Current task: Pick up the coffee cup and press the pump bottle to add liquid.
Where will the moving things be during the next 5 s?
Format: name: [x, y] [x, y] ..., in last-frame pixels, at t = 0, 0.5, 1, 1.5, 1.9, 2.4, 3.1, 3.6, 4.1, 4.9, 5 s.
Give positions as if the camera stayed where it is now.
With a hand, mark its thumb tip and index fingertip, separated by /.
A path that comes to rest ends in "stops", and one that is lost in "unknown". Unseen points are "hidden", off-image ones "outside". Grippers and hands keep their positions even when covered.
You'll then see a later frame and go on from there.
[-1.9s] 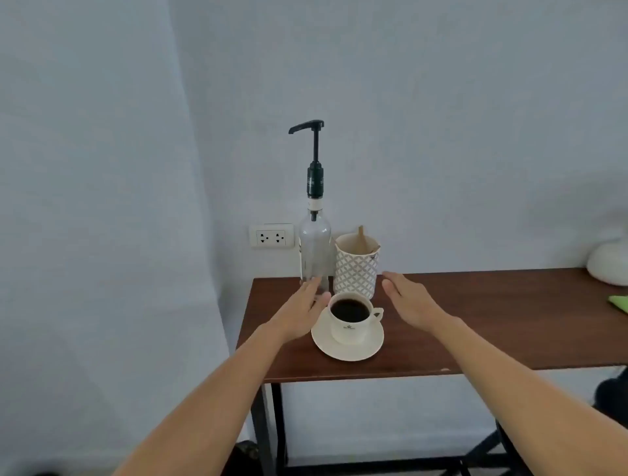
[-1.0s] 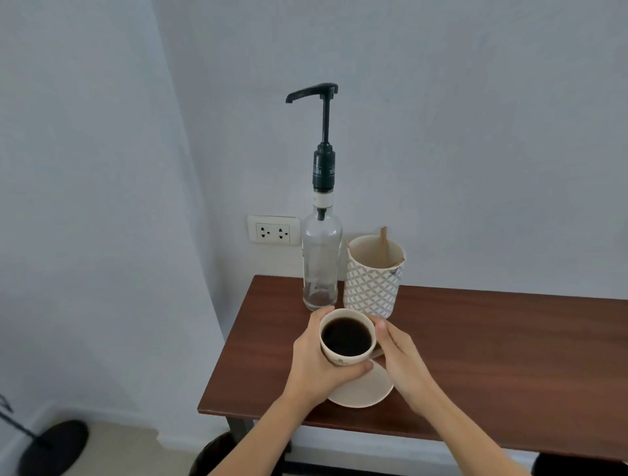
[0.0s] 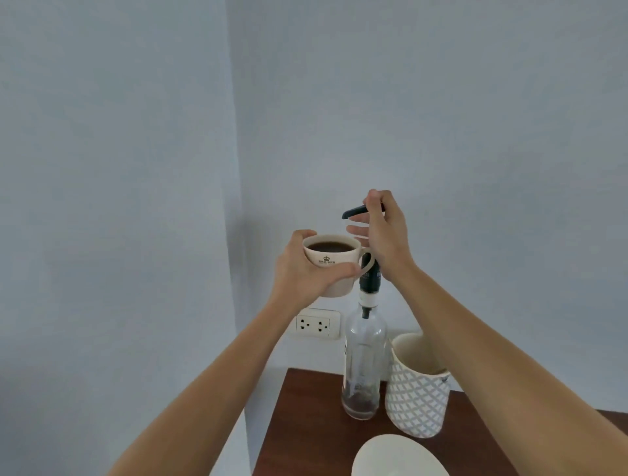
white coffee cup: [332, 262] [336, 258] [336, 257] [337, 258] [337, 258] [338, 255] [338, 254] [338, 256] [336, 256] [379, 347] [386, 363]
left hand: [360, 268]/[320, 235] [359, 263]/[323, 234] [361, 262]/[324, 234] [361, 262]/[324, 234] [361, 262]/[324, 234] [362, 259]/[325, 230] [362, 257]/[324, 229] [361, 259]/[325, 231] [362, 257]/[322, 229] [416, 373]/[367, 314] [426, 393]/[373, 327]
right hand: [375, 189]/[362, 205] [372, 202]/[365, 211] [373, 206]/[364, 213] [375, 208]/[365, 215] [375, 209]/[364, 216] [374, 206]/[367, 211] [376, 206]/[366, 212] [377, 209]/[367, 217] [372, 194]/[369, 199] [421, 320]/[396, 316] [428, 335]/[402, 329]

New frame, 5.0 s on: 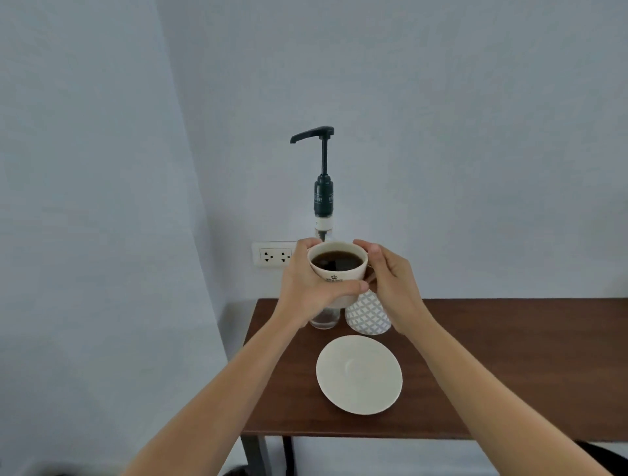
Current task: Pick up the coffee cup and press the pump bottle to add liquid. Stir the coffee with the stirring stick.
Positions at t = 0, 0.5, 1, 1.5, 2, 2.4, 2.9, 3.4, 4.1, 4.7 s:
white coffee cup: [338, 272] [360, 324] [362, 349] [361, 350] [362, 358] stops
wooden stirring stick: hidden hidden hidden hidden [392, 279] [402, 236] [384, 336] [385, 333] [376, 328] [377, 331]
left hand: [369, 289]/[326, 246] [388, 348]/[348, 301] [392, 377]/[352, 326] [391, 381]/[353, 328] [387, 382]/[357, 327] [382, 380]/[352, 327] [381, 384]/[349, 329] stops
right hand: [374, 247]/[353, 246] [391, 303]/[371, 297] [391, 331]/[372, 325] [388, 330]/[371, 325] [394, 273]/[394, 276] [417, 204]/[422, 216] [378, 310]/[387, 327] [378, 300]/[385, 323] [375, 297]/[379, 318] [389, 301]/[383, 325]

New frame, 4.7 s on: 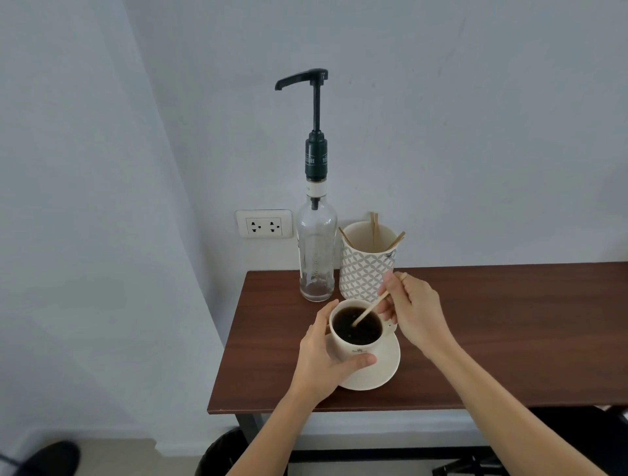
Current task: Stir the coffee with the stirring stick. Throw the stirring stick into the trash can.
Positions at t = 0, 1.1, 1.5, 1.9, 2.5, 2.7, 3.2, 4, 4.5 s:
wooden stirring stick: [375, 303] [384, 309] [383, 309] [374, 303] [395, 303] [401, 303] [434, 281] [146, 387] hidden
left hand: [376, 360]/[345, 302] [375, 358]/[342, 303] [375, 358]/[343, 302] [376, 359]/[343, 302] [374, 358]/[345, 304] [373, 358]/[346, 306] [331, 322]/[306, 296] [125, 297]/[101, 281] [133, 297]/[108, 283]
right hand: [388, 272]/[382, 297] [393, 273]/[389, 300] [384, 269]/[387, 295] [384, 271]/[382, 296] [426, 262]/[413, 284] [433, 262]/[422, 286] [484, 259]/[463, 276] [160, 373]/[155, 389] [176, 395]/[180, 402]

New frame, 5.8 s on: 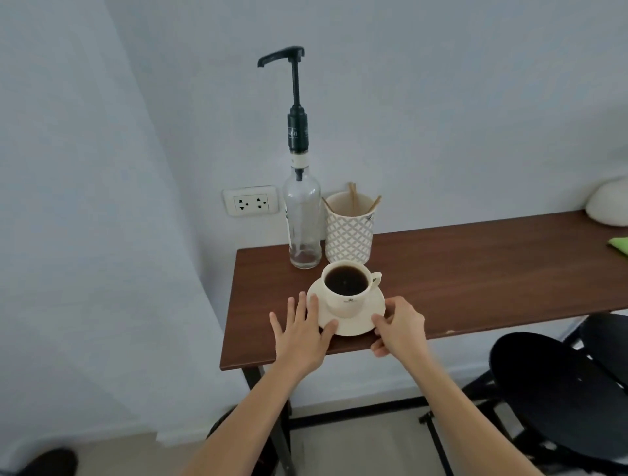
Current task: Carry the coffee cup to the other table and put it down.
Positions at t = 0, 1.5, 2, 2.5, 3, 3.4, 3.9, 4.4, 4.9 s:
white coffee cup: [346, 289] [289, 449] hidden hidden hidden hidden hidden hidden hidden
white saucer: [346, 307] [297, 457] outside hidden hidden hidden hidden hidden hidden
left hand: [333, 315]/[311, 289] outside unknown
right hand: [379, 314]/[383, 308] [332, 474]/[313, 423] unknown

